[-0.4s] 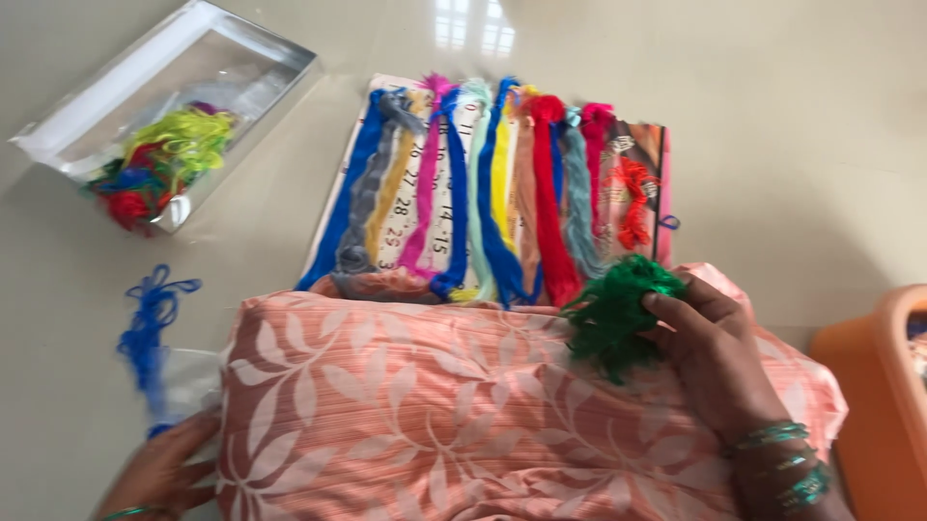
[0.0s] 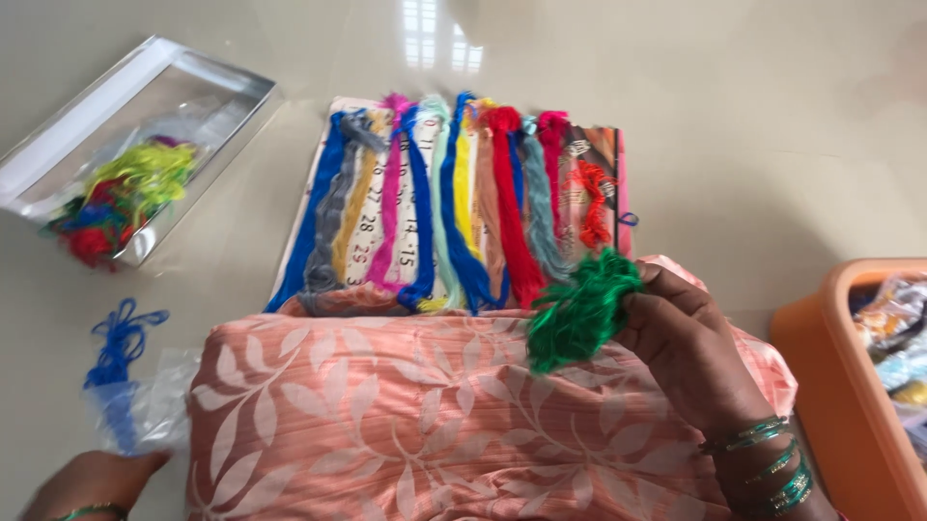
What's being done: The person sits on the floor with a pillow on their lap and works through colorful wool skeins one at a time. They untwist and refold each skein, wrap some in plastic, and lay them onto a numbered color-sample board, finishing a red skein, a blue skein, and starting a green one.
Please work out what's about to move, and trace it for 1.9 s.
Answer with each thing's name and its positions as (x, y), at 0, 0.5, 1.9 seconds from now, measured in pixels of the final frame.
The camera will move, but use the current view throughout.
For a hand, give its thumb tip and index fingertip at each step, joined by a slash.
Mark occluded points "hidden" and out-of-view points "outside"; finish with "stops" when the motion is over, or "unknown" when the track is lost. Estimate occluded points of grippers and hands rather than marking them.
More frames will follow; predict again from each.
green wool skein: (582, 310) (532, 344) (505, 456)
left hand: (170, 435)/(144, 452) (535, 330)/(543, 296) (466, 435)/(457, 404)
right hand: (639, 296)/(618, 281) (579, 314)/(566, 257) (512, 422)/(486, 394)

